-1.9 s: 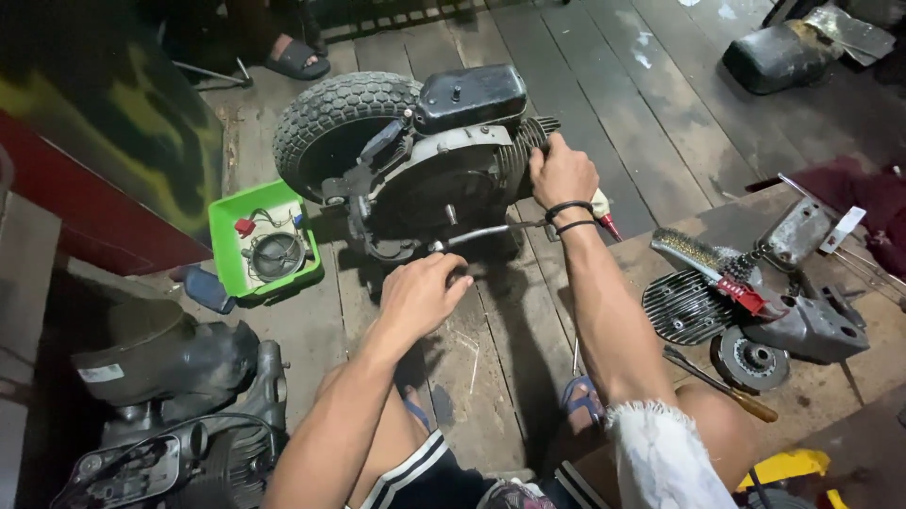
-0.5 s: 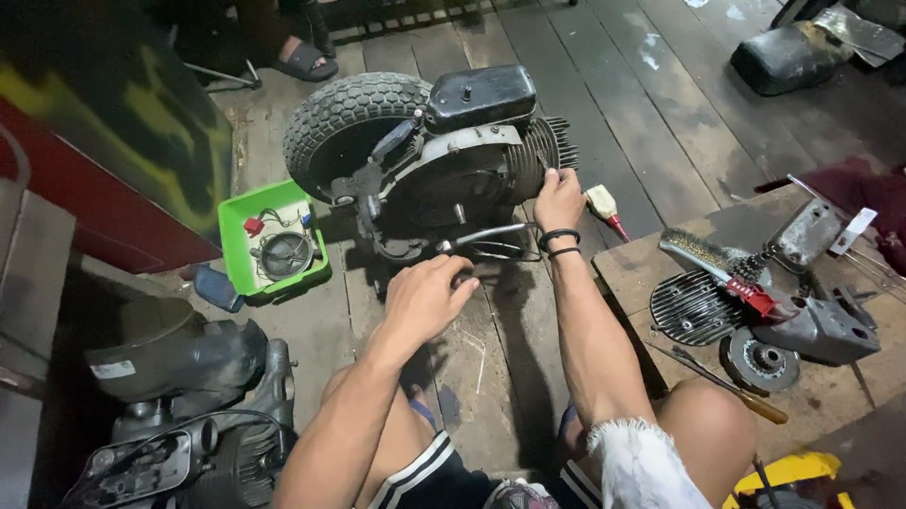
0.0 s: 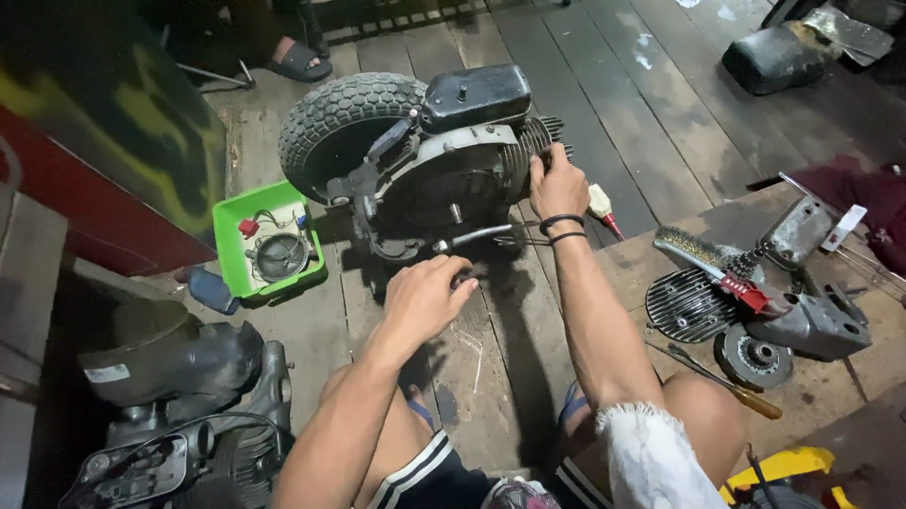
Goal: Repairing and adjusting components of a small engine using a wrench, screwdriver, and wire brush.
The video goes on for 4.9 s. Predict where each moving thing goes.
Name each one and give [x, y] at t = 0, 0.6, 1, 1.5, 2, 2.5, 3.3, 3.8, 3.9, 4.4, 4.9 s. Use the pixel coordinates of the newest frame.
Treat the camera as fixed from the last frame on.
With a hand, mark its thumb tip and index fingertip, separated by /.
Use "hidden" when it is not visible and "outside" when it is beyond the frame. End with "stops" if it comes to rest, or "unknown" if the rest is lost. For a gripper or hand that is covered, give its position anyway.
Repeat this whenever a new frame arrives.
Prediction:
right hand: [537, 161]/[545, 157] [539, 156]/[549, 161] [534, 161]/[546, 162] [537, 171]/[546, 172] [531, 155]/[545, 153] [542, 160]/[537, 160] [539, 146]/[539, 156] [539, 147]/[541, 157] [540, 141]/[540, 151] [539, 149]/[541, 157] [542, 138]/[540, 142]

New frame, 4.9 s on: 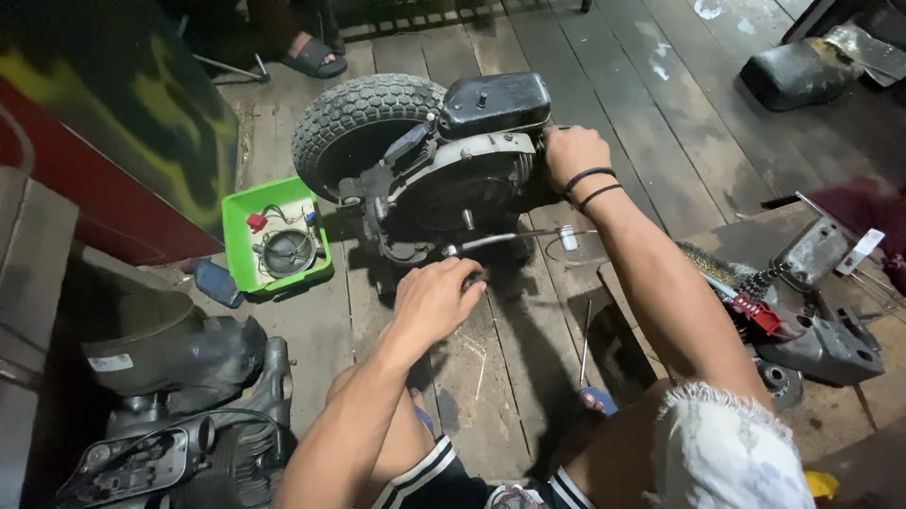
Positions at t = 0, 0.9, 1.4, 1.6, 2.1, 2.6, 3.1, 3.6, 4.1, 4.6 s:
right hand: [559, 143]/[556, 146] [545, 193]/[556, 184] [555, 156]/[569, 157] [565, 156]/[565, 157] [564, 150]/[559, 149] [548, 176]/[552, 185] [559, 199]/[551, 196] [568, 203]/[567, 189] [567, 195]/[571, 197] [563, 177]/[574, 174]

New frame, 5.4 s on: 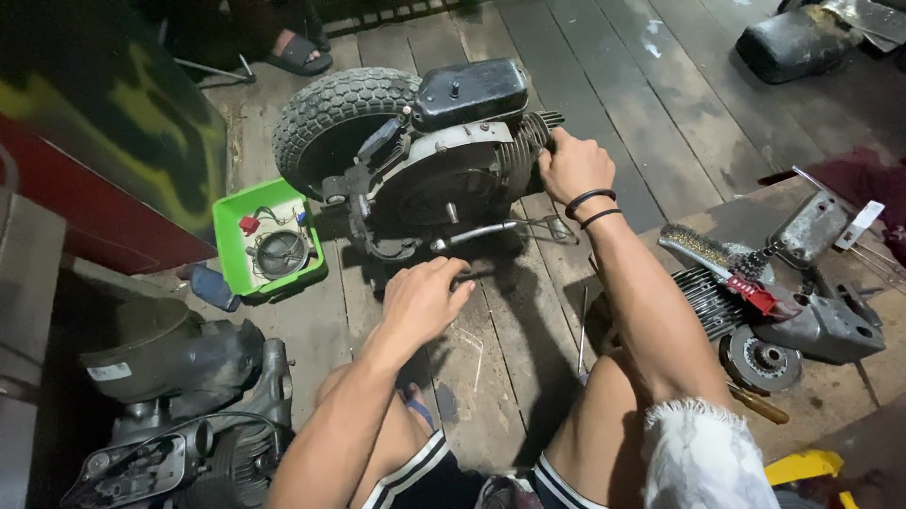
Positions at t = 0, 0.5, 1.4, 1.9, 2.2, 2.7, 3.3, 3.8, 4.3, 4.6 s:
right hand: [547, 153]/[557, 151] [550, 156]/[558, 152] [549, 156]/[543, 151] [537, 155]/[555, 154] [535, 151]/[545, 150] [521, 136]/[543, 143] [525, 167]/[545, 161] [533, 147]/[551, 151] [546, 153]/[546, 153] [545, 150]/[545, 145]

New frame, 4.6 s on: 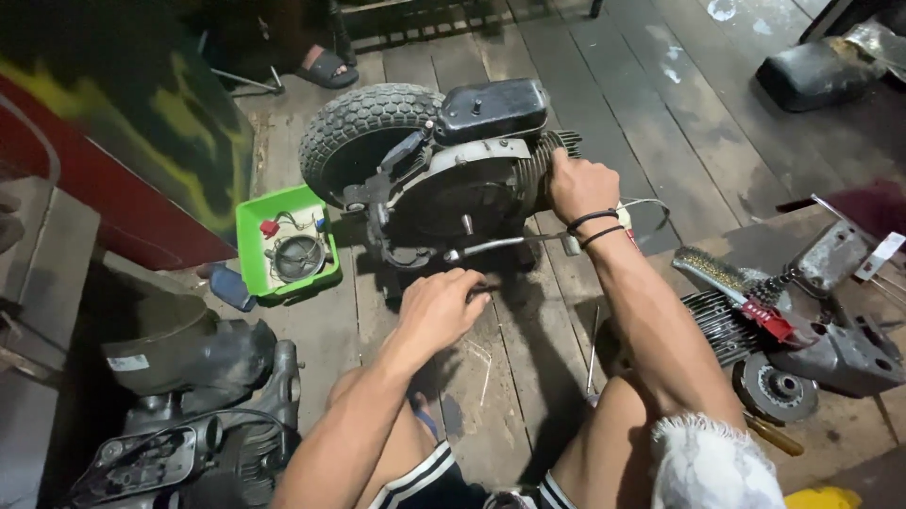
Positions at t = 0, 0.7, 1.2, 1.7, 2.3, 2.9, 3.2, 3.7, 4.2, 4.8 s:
right hand: [564, 169]/[564, 165] [565, 168]/[561, 159] [556, 165]/[567, 161] [563, 171]/[562, 164] [561, 175]/[559, 170] [563, 197]/[562, 192] [573, 192]/[571, 185] [568, 174]/[564, 175] [571, 161]/[567, 159] [567, 166]/[565, 168]

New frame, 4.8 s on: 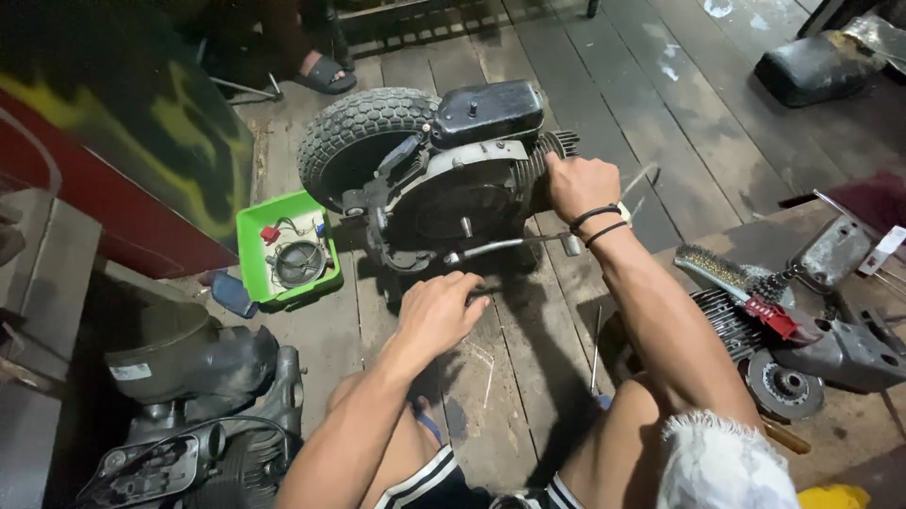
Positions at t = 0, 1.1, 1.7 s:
right hand: [562, 168]/[559, 169] [563, 188]/[563, 185] [564, 207]/[560, 205]

